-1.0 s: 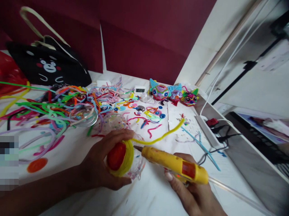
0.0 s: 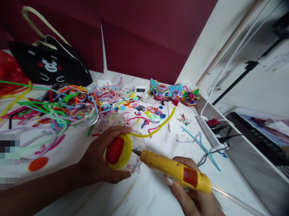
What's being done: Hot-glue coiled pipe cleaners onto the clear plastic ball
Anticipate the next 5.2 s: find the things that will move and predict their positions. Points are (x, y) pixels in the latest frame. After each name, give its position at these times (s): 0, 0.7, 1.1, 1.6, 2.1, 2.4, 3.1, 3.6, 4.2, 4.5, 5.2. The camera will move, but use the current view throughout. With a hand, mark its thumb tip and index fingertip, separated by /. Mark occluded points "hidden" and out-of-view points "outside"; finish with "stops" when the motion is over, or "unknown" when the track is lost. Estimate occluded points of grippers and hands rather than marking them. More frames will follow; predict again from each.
clear plastic ball with red and yellow pipe cleaner coils: (125, 152) (123, 145) (120, 140) (124, 150) (124, 148) (125, 147) (127, 147) (126, 149) (123, 152) (124, 151) (125, 151)
yellow hot glue gun: (176, 171) (189, 166) (171, 157) stops
left hand: (128, 167)/(129, 131) (127, 158)/(125, 126) (126, 153)/(123, 123) (127, 158)/(128, 132) (129, 156)/(128, 130) (127, 153)/(129, 130) (129, 152)/(130, 133) (128, 156)/(132, 134) (117, 162)/(132, 137) (121, 164)/(133, 135) (125, 165)/(129, 141)
right hand: (170, 179)/(168, 171) (179, 181)/(177, 167) (169, 166)/(172, 166) (158, 151)/(148, 141) (146, 155)/(139, 145) (142, 158)/(137, 148) (143, 163)/(134, 159) (134, 165)/(131, 164) (130, 175)/(124, 173) (129, 170)/(126, 166) (133, 171)/(126, 168)

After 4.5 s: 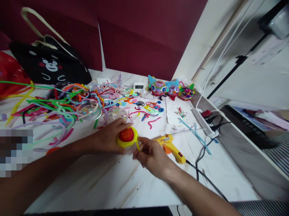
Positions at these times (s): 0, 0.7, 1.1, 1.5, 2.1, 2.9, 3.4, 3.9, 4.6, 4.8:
clear plastic ball with red and yellow pipe cleaner coils: (128, 139) (129, 140) (129, 141) (129, 143) (127, 145) (129, 144) (130, 141) (132, 140) (138, 127) (142, 126)
yellow hot glue gun: (166, 143) (166, 143) (166, 143) (166, 143) (166, 143) (166, 143) (166, 143) (164, 142) (180, 122) (186, 113)
left hand: (125, 151)/(134, 126) (129, 152)/(131, 132) (130, 151)/(132, 130) (125, 157)/(131, 129) (120, 158)/(135, 133) (124, 157)/(140, 135) (130, 154)/(139, 131) (131, 156)/(138, 131) (142, 141)/(140, 118) (145, 137)/(146, 116)
right hand: (133, 154)/(130, 151) (136, 154)/(131, 152) (136, 155)/(129, 154) (135, 155)/(129, 151) (134, 157)/(128, 148) (137, 153)/(135, 139) (143, 151)/(136, 138) (171, 154)/(169, 149) (188, 133)/(180, 136) (190, 126)/(183, 125)

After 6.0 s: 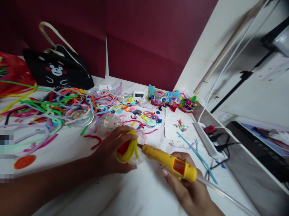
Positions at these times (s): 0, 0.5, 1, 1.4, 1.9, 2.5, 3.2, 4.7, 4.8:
clear plastic ball with red and yellow pipe cleaner coils: (131, 148) (132, 150) (132, 152) (132, 154) (132, 153) (132, 153) (132, 157) stops
left hand: (135, 161)/(136, 138) (135, 164)/(137, 138) (135, 167)/(138, 139) (135, 170)/(138, 140) (136, 169)/(137, 139) (136, 168)/(136, 138) (135, 173)/(138, 142) stops

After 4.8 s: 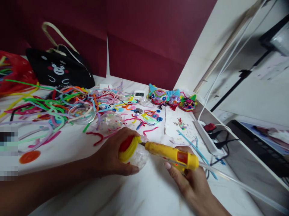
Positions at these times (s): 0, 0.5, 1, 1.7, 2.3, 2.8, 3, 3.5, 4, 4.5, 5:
clear plastic ball with red and yellow pipe cleaner coils: (133, 152) (133, 153) (133, 150) (133, 151) (129, 136) (130, 140) (132, 142) (131, 145) (132, 146) (131, 144) (129, 145)
yellow hot glue gun: (173, 155) (173, 154) (173, 158) (173, 158) (178, 143) (161, 151) stops
left hand: (137, 167)/(138, 138) (137, 169)/(139, 138) (137, 165)/(137, 136) (136, 166)/(137, 137) (134, 149)/(132, 124) (132, 150)/(134, 129) (131, 150)/(136, 132) (132, 154)/(137, 134) (132, 153)/(136, 133) (132, 148)/(133, 133) (128, 153)/(131, 135)
right hand: (167, 163)/(170, 154) (167, 163)/(168, 154) (166, 167)/(168, 159) (166, 167)/(168, 159) (169, 149)/(172, 151) (167, 151)/(167, 145) (147, 160)/(149, 145) (142, 155)/(138, 154) (140, 161)/(136, 154) (139, 162)/(131, 153) (137, 159)/(133, 151)

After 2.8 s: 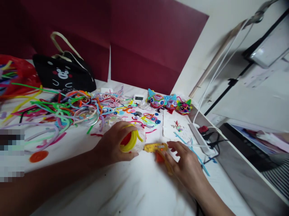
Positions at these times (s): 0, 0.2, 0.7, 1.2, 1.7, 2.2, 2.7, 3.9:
clear plastic ball with red and yellow pipe cleaner coils: (132, 140) (134, 142) (134, 144) (134, 145) (133, 144) (131, 146) (128, 149) (121, 161)
left hand: (133, 150)/(136, 130) (133, 149)/(138, 133) (134, 153)/(138, 135) (134, 152)/(137, 134) (133, 148)/(135, 134) (130, 153)/(132, 136) (122, 161)/(134, 136) (121, 173)/(125, 145)
right hand: (165, 150)/(165, 145) (149, 156)/(150, 143) (144, 152)/(140, 152) (142, 156)/(138, 152) (141, 159)/(134, 152) (138, 158)/(134, 151) (137, 166)/(133, 152) (130, 183)/(129, 156)

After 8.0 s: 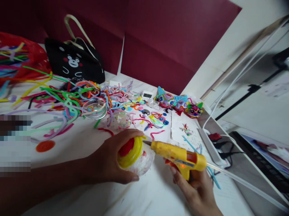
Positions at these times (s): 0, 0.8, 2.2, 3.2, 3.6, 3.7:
clear plastic ball with red and yellow pipe cleaner coils: (136, 155) (137, 160) (136, 165) stops
yellow hot glue gun: (179, 157) (181, 159) (182, 161) (184, 163) stops
left hand: (137, 178)/(141, 135) (139, 189)/(143, 139) (134, 196)/(143, 141) stops
right hand: (172, 167)/(177, 161) (173, 171)/(177, 160) (174, 171)/(178, 164) (176, 175)/(181, 161) stops

